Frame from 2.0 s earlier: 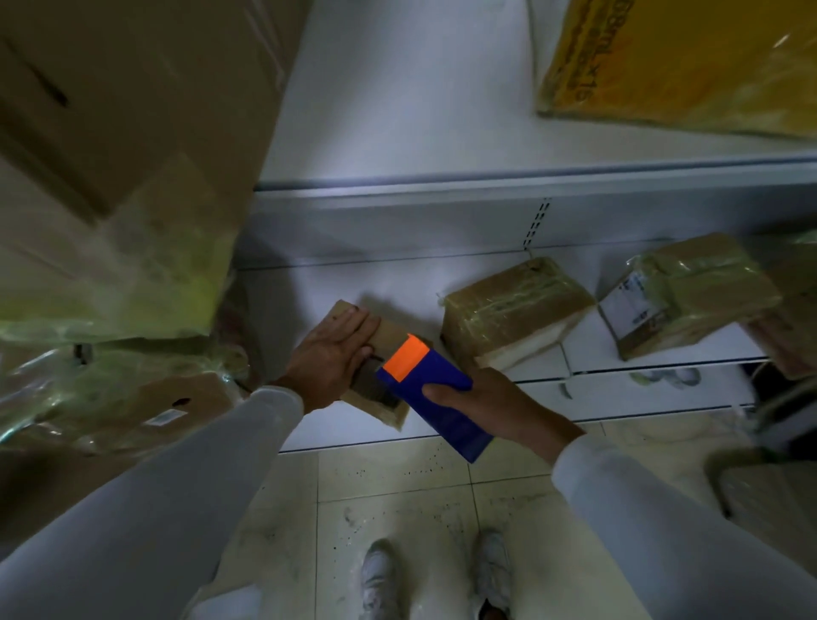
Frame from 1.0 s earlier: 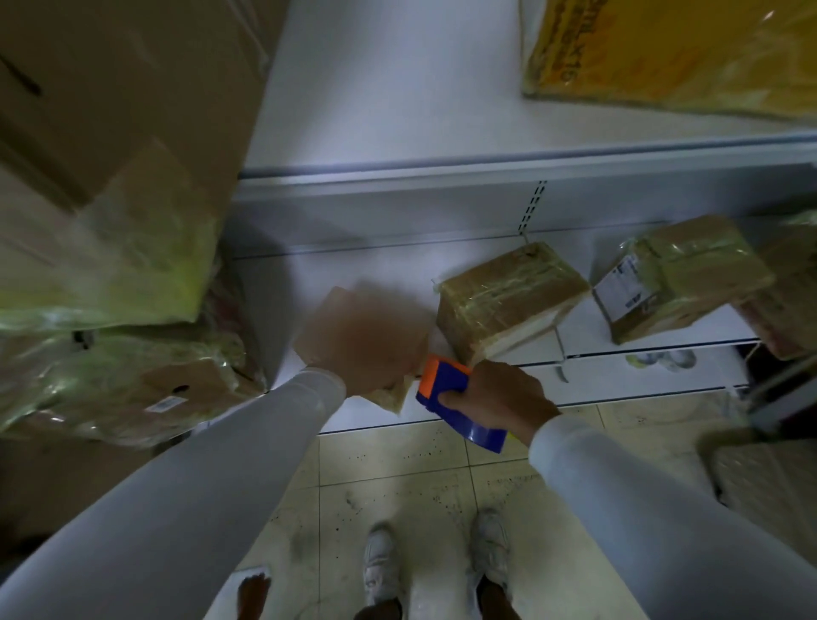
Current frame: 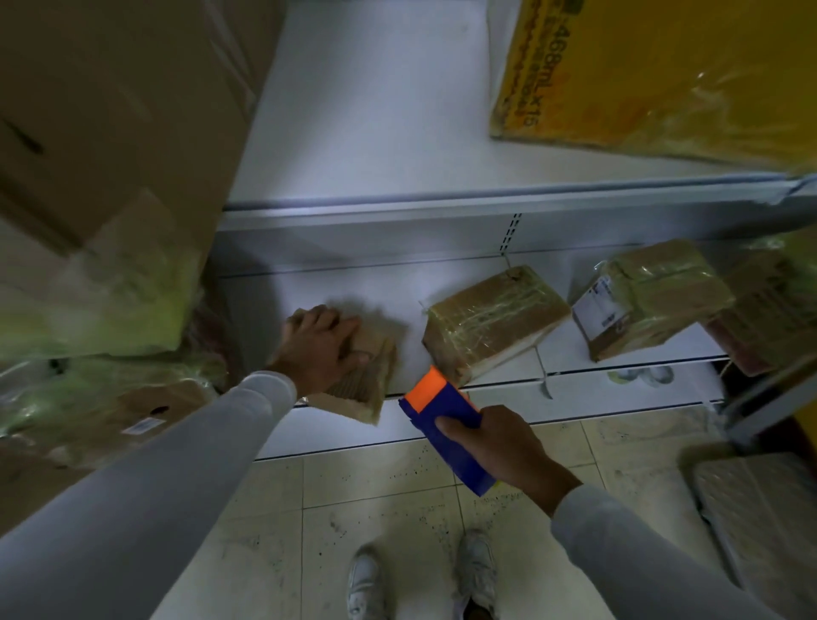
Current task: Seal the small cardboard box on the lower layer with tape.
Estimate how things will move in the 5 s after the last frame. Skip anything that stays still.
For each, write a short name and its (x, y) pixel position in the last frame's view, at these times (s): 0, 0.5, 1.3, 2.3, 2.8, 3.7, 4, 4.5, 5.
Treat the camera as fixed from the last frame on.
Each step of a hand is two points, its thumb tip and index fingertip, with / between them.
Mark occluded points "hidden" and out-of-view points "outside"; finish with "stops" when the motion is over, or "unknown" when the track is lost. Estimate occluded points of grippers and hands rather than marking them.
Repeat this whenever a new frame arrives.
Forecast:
blue and orange tape dispenser: (447, 430) (448, 416) (445, 418) (452, 409) (467, 400) (459, 408) (458, 412) (451, 417) (445, 425)
small cardboard box with torn corrugated patch: (342, 367) (343, 373) (349, 369) (349, 369) (349, 369) (364, 379) (362, 379) (362, 387) (328, 381)
left hand: (368, 353)/(356, 319) (368, 333)/(330, 334) (416, 343)/(423, 364) (413, 352)/(423, 364) (362, 274)/(364, 290) (375, 301)/(373, 313) (370, 311)/(361, 323) (384, 324)/(387, 330) (384, 343)/(386, 350)
right hand: (438, 418)/(471, 444) (444, 409)/(465, 438) (442, 419)/(459, 441) (453, 412)/(459, 429) (463, 388)/(479, 418) (448, 391)/(471, 422) (446, 394)/(461, 425) (439, 401)/(454, 431) (432, 410)/(450, 440)

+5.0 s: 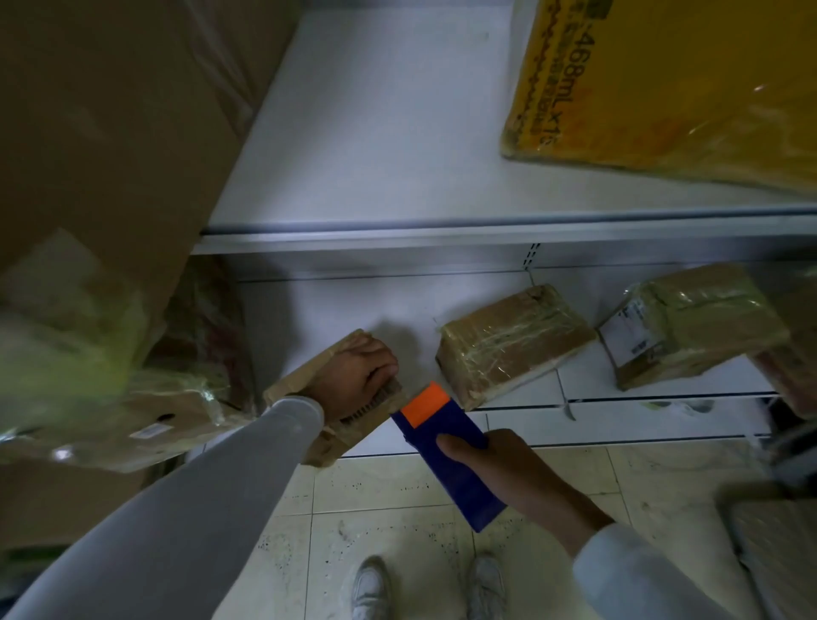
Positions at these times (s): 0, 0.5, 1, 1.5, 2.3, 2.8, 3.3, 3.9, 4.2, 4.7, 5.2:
blue and orange tape dispenser: (451, 454) (441, 482) (452, 456) (468, 445) (458, 443) (450, 450) (452, 421) (475, 426) (464, 429) (461, 433) (428, 425)
small cardboard box with torn corrugated patch: (332, 399) (330, 398) (340, 408) (345, 382) (359, 385) (359, 385) (359, 385) (359, 385) (368, 383) (385, 437) (345, 422)
left hand: (393, 361)/(395, 367) (407, 387)/(387, 379) (384, 377)/(392, 349) (305, 356)/(277, 364) (403, 366)/(412, 381) (412, 388)/(428, 393) (405, 357)/(413, 357) (369, 291)/(371, 302) (377, 312)/(380, 317) (401, 339)/(395, 329) (346, 351)/(350, 357)
right hand: (438, 437)/(456, 470) (425, 462)/(452, 489) (440, 439)/(467, 475) (459, 429)/(483, 467) (453, 433)/(473, 464) (449, 450)/(465, 469) (451, 419)/(466, 447) (466, 412)/(484, 446) (457, 417)/(481, 450) (457, 421)/(478, 456) (424, 411)/(439, 446)

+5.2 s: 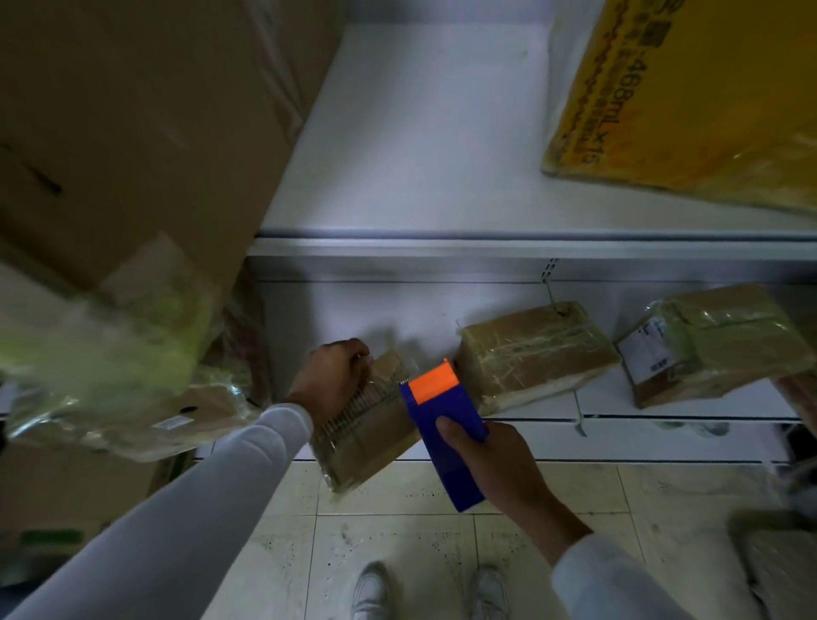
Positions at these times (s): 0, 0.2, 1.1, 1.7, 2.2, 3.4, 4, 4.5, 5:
blue and orange tape dispenser: (446, 432) (445, 437) (414, 423) (425, 446) (426, 434) (443, 452) (446, 444) (474, 455) (465, 447)
small cardboard box with torn corrugated patch: (364, 424) (364, 430) (334, 401) (345, 408) (329, 386) (326, 377) (326, 401) (376, 362) (377, 367)
left hand: (365, 354)/(368, 360) (365, 365)/(366, 379) (362, 348)/(373, 341) (366, 345)/(367, 345) (394, 371)/(396, 368) (400, 372)/(397, 367) (384, 402)/(358, 328) (386, 391)/(396, 322) (390, 407)/(389, 337)
right hand: (442, 418)/(455, 454) (439, 426)/(450, 460) (407, 410)/(428, 441) (419, 429)/(430, 460) (417, 419)/(433, 445) (435, 433)/(457, 467) (439, 429)/(461, 466) (466, 436)/(486, 477) (457, 430)/(470, 472)

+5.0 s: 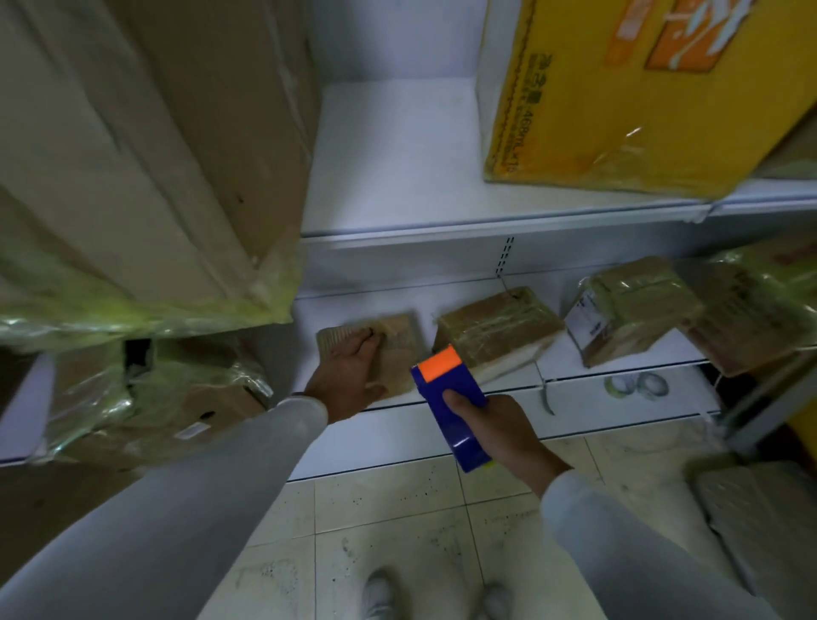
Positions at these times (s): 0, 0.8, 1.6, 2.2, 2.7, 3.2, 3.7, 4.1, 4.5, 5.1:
blue and orange tape dispenser: (453, 407) (407, 429) (254, 466) (246, 440) (180, 448) (189, 477) (231, 467) (210, 458) (197, 455) (60, 458)
medium cardboard box with yellowish tape: (151, 396) (151, 396) (69, 397) (123, 376) (80, 387) (71, 398) (51, 414) (46, 424) (31, 391) outside
left hand: (386, 388)/(377, 331) (278, 464)/(235, 408) (118, 429)/(112, 374) (154, 438)/(161, 381) (94, 461)/(137, 421) (117, 440)/(153, 404) (181, 384)/(177, 366) (116, 398)/(122, 355) (95, 366)/(115, 334) (11, 410)/(34, 405)
right hand: (445, 392)/(460, 428) (384, 421)/(420, 440) (227, 459)/(269, 476) (221, 430)/(261, 444) (171, 434)/(190, 472) (173, 458)/(206, 504) (224, 453)/(258, 495) (201, 445)/(221, 479) (184, 448)/(208, 474) (26, 451)/(79, 462)

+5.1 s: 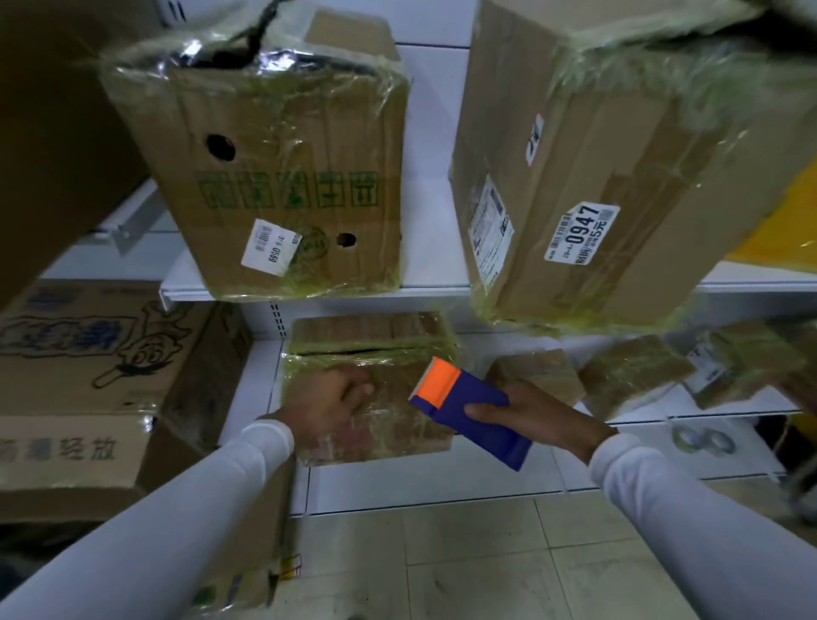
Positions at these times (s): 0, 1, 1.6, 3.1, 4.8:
blue and orange tape dispenser: (470, 412) (449, 428) (446, 428) (437, 465) (458, 386)
left hand: (368, 387)/(370, 387) (403, 419)/(420, 407) (394, 414)/(416, 403) (411, 444)/(419, 437) (276, 373)/(271, 386)
right hand: (465, 403)/(466, 419) (444, 431)/(448, 428) (443, 434)/(451, 437) (438, 481)/(436, 454) (446, 384)/(453, 391)

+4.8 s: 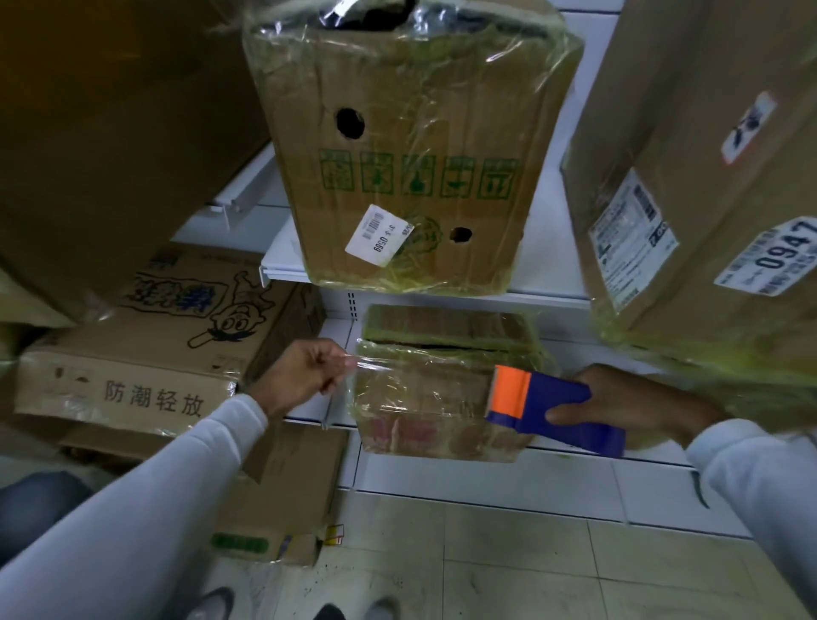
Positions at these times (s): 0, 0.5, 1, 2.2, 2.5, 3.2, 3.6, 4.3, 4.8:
blue and orange tape dispenser: (554, 409) (530, 372) (510, 343) (501, 355) (496, 369) (581, 411) (619, 427) (587, 441) (583, 438)
medium cardboard box with yellowish tape: (444, 381) (444, 381) (444, 381) (453, 383) (438, 392) (435, 386) (422, 382) (419, 382) (415, 379)
left hand: (356, 362)/(350, 375) (351, 332)/(354, 344) (340, 337)/(335, 346) (416, 345)/(408, 320) (407, 351)/(405, 325) (465, 359)/(462, 331) (500, 373)/(500, 345) (520, 388)/(496, 336) (482, 387)/(481, 339)

